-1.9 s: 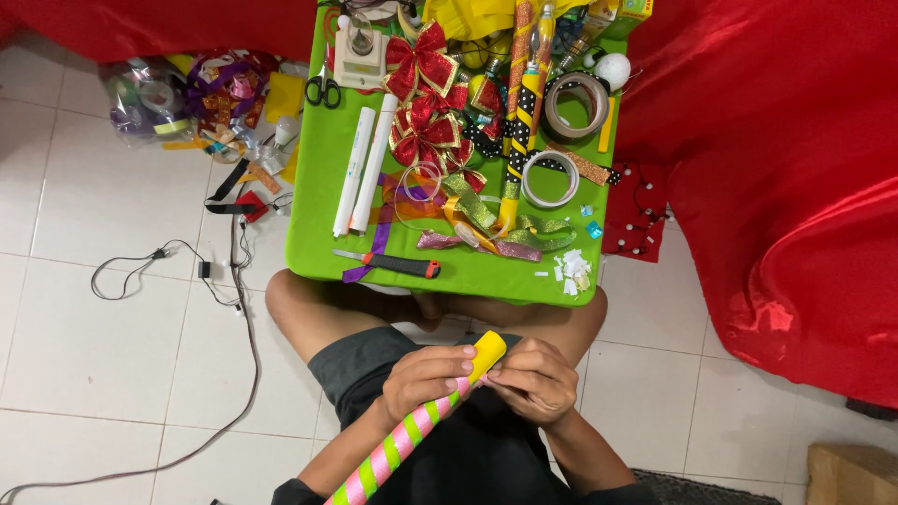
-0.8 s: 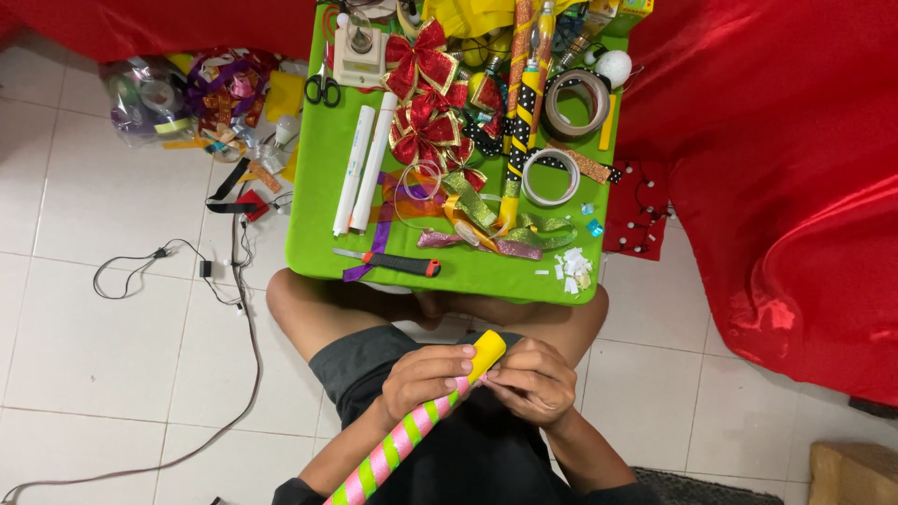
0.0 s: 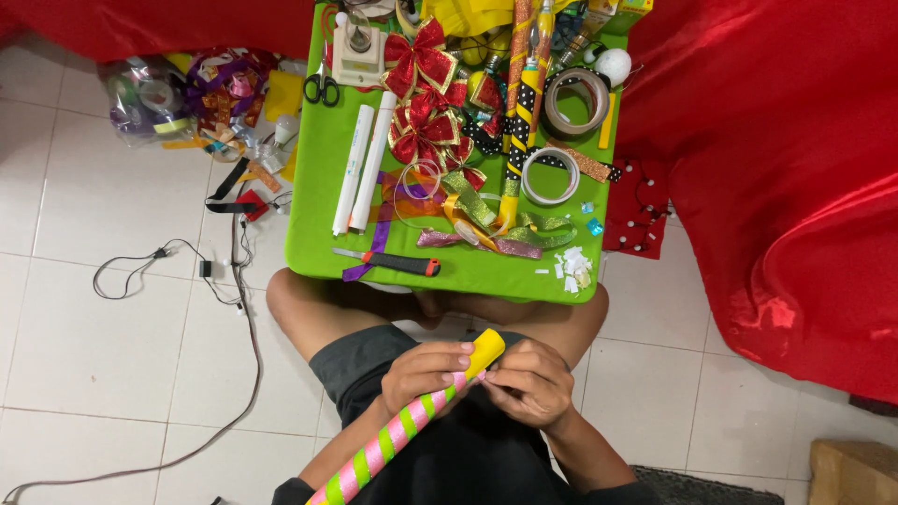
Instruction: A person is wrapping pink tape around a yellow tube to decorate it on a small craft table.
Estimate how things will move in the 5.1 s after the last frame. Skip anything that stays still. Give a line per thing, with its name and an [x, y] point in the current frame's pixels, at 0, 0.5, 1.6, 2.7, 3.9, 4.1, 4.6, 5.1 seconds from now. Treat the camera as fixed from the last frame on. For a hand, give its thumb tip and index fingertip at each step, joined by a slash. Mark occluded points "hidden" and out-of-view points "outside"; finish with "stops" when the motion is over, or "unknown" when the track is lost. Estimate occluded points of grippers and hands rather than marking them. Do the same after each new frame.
yellow tube with pink and green spiral stripes: [401, 426] [404, 428] [391, 414] [410, 296] [439, 249] stops
left hand: [476, 380]/[448, 378] [475, 382]/[450, 379] [480, 380]/[451, 367] [481, 324]/[462, 304] [487, 307]/[490, 295] [492, 305]/[494, 290] [488, 307]/[484, 294] [481, 302]/[474, 291]
right hand: [480, 374]/[489, 375] [484, 374]/[495, 377] [493, 373]/[502, 369] [486, 322]/[486, 319] [489, 285]/[489, 280] [491, 286]/[491, 281] [484, 288]/[485, 287] [479, 292]/[479, 289]

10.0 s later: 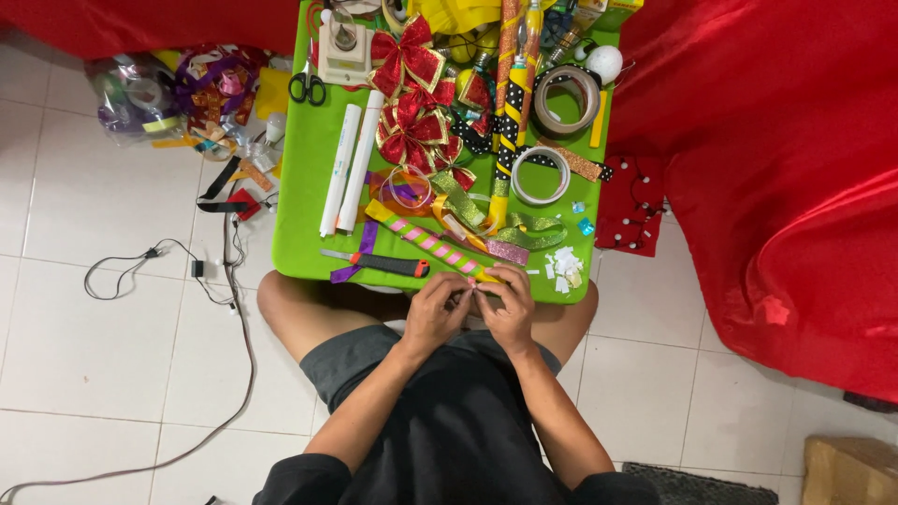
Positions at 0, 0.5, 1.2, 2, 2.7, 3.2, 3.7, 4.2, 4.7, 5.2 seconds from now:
right hand: [474, 286]/[478, 287] [475, 287]/[478, 288] [475, 286]/[477, 287] [474, 287]/[477, 287] [486, 308]/[487, 299] [474, 290]/[474, 302] [477, 295]/[469, 296] [473, 305]/[469, 293] stops

